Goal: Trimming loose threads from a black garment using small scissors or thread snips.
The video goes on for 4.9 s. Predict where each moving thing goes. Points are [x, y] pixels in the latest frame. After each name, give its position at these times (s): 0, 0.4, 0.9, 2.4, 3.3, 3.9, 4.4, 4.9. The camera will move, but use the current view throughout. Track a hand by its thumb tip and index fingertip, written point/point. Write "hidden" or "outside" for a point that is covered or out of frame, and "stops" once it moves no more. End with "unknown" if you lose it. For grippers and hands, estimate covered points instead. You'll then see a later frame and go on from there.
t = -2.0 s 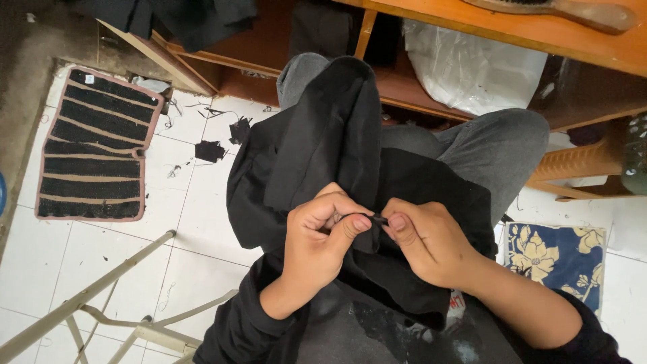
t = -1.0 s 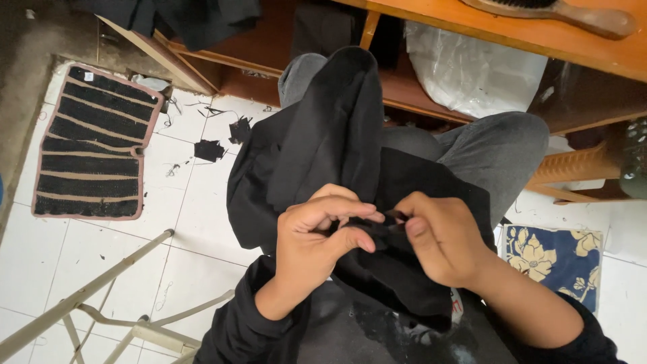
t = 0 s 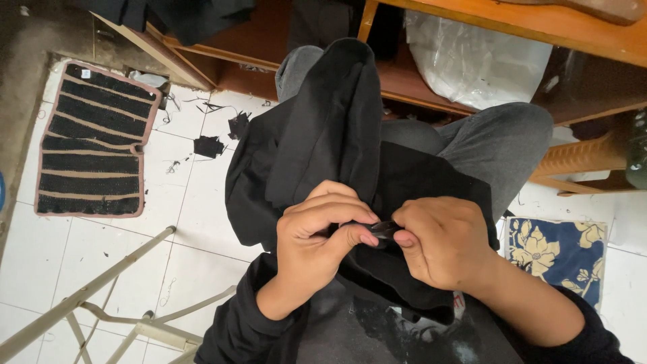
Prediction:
small black thread snips: [386, 229] [386, 224] [386, 223] [385, 225] [453, 201] [443, 192] [419, 212] [394, 231]
left hand: [382, 229]/[375, 222] [380, 227]/[374, 221] [381, 226]/[372, 219] [383, 227]/[373, 220] [370, 212]/[364, 190] [359, 211]/[351, 187] [355, 204]/[359, 195] [328, 191]/[339, 222]
right hand: [399, 227]/[391, 224] [400, 223]/[392, 219] [400, 226]/[395, 219] [396, 228]/[398, 219] [413, 187]/[407, 176] [405, 183]/[400, 183] [382, 219]/[384, 211] [361, 232]/[358, 214]

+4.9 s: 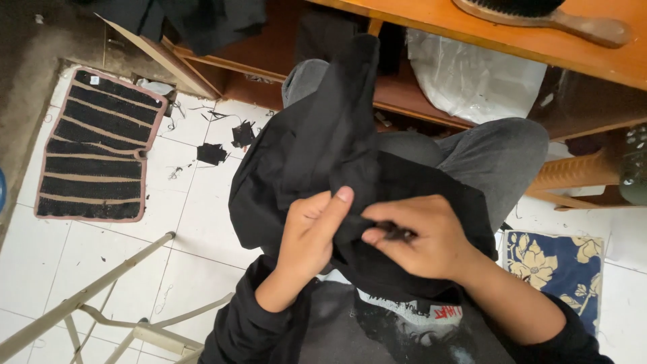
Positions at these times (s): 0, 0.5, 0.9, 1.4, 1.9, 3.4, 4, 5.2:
small black thread snips: [398, 233] [431, 201] [422, 202] [421, 211] [426, 201] [392, 251] [408, 217] [385, 218]
left hand: [335, 194]/[344, 224] [329, 195]/[354, 199] [352, 201]/[367, 184] [353, 209]/[369, 204] [368, 215]/[376, 206] [375, 218]/[377, 204] [370, 218]/[368, 203] [375, 219]/[371, 205]
right hand: [366, 233]/[364, 216] [395, 195]/[393, 182] [387, 197]/[387, 184] [379, 205]/[379, 191] [400, 193]/[390, 200] [405, 213]/[400, 220] [411, 228]/[406, 190] [384, 214]/[394, 209]

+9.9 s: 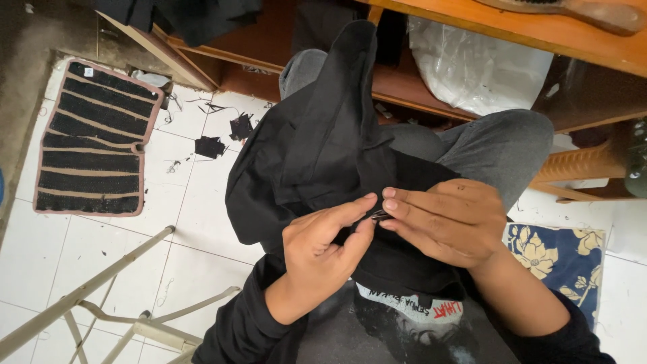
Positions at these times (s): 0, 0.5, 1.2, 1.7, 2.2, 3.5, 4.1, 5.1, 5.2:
black garment: [340, 170] [341, 170] [339, 162] [338, 173] [338, 174] [326, 177] [321, 178] [326, 181] [326, 183]
small black thread snips: [380, 214] [378, 214] [425, 192] [428, 205] [374, 290] [393, 250] [430, 238] [405, 256] [406, 259]
left hand: [371, 214]/[369, 200] [372, 214]/[370, 201] [332, 196]/[341, 178] [312, 189]/[331, 164] [331, 207]/[329, 173] [361, 311]/[351, 253] [354, 260]/[346, 214] [362, 260]/[350, 272] [361, 260]/[352, 274]
right hand: [381, 217]/[390, 205] [384, 209]/[390, 206] [372, 217]/[390, 178] [395, 193]/[385, 195] [353, 284]/[357, 287] [361, 252]/[352, 239] [388, 235]/[391, 225] [380, 240]/[368, 240] [380, 245]/[375, 247]

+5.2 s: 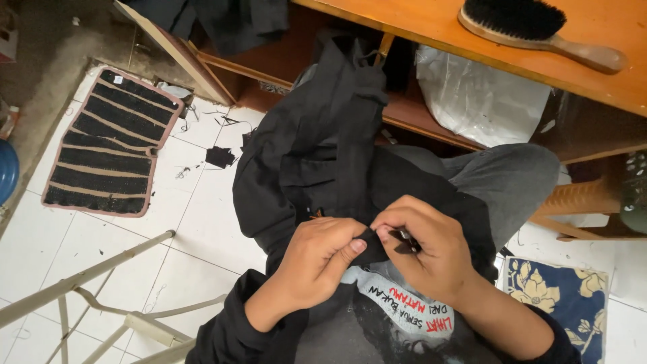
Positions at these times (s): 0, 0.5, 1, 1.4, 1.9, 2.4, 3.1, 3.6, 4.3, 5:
small black thread snips: [404, 242] [412, 237] [406, 227] [424, 220] [430, 231] [392, 250] [393, 251] [389, 250] [401, 242] [390, 245]
left hand: [363, 238]/[353, 255] [367, 239]/[371, 248] [364, 242]/[368, 248] [365, 235]/[370, 246] [365, 228]/[326, 257] [382, 235]/[345, 270] [389, 235]/[347, 266] [385, 231]/[353, 271] [392, 245]/[400, 232] [388, 247]/[388, 252]
right hand: [382, 227]/[376, 230] [387, 225]/[385, 237] [378, 218]/[377, 221] [383, 215]/[393, 214] [430, 245]/[410, 227] [402, 240]/[411, 241] [401, 240]/[426, 244] [398, 236]/[417, 240] [417, 215]/[429, 238] [406, 223]/[418, 245]

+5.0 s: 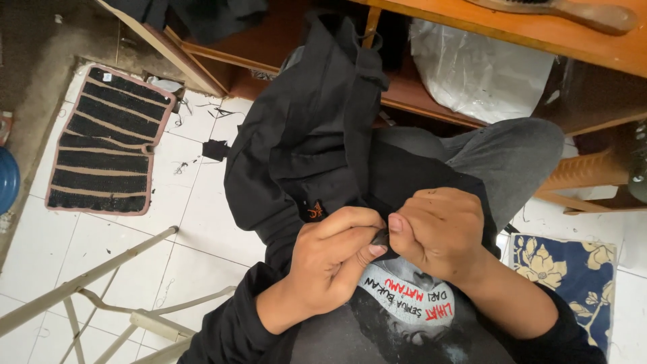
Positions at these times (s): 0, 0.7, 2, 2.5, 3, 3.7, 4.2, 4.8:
black garment: [332, 157] [327, 154] [328, 150] [329, 151] [328, 153] [325, 149] [333, 146] [345, 149]
small black thread snips: [382, 238] [433, 215] [432, 199] [428, 193] [426, 184] [456, 182] [551, 161] hidden
left hand: [378, 240]/[379, 245] [356, 220]/[364, 196] [360, 217]/[350, 187] [360, 217]/[354, 192] [362, 219]/[356, 191] [363, 216]/[348, 167] [331, 203]/[335, 207] [344, 201]/[310, 237]
right hand: [396, 213]/[412, 235] [384, 221]/[424, 213] [381, 221]/[429, 214] [385, 207]/[423, 206] [386, 206]/[420, 201] [401, 184]/[436, 198] [511, 124]/[530, 164] [354, 237]/[379, 235]

